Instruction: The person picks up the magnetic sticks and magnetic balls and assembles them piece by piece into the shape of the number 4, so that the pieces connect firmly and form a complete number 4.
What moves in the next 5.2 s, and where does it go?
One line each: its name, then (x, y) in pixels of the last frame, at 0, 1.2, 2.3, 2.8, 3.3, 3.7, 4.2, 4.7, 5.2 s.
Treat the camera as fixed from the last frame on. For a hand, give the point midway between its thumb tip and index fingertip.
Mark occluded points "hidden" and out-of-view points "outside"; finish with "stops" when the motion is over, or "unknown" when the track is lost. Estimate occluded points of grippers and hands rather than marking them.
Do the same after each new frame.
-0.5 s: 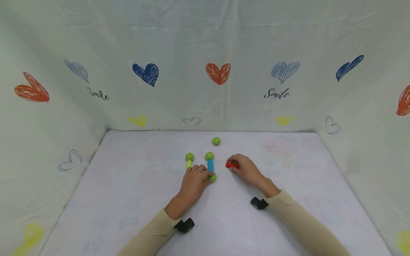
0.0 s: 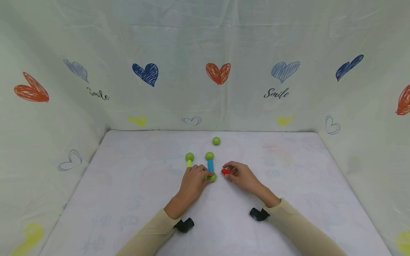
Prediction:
red magnetic stick: (226, 171) (219, 186) (216, 188) stops
right hand: (223, 174) (216, 185) (214, 187) (212, 188) (213, 186) (217, 178) (222, 165) (224, 155) (224, 148)

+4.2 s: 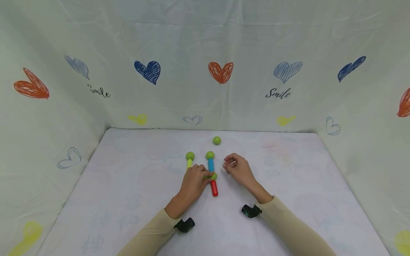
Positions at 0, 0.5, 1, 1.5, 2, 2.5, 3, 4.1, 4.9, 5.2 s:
green magnetic ball: (217, 141) (217, 141) (217, 141) (217, 141) (217, 141) (216, 140) (216, 147) (224, 177) (222, 190) (222, 193)
right hand: (223, 165) (225, 154) (225, 148) (223, 143) (218, 141) (213, 141) (215, 148) (222, 180) (220, 192) (220, 196)

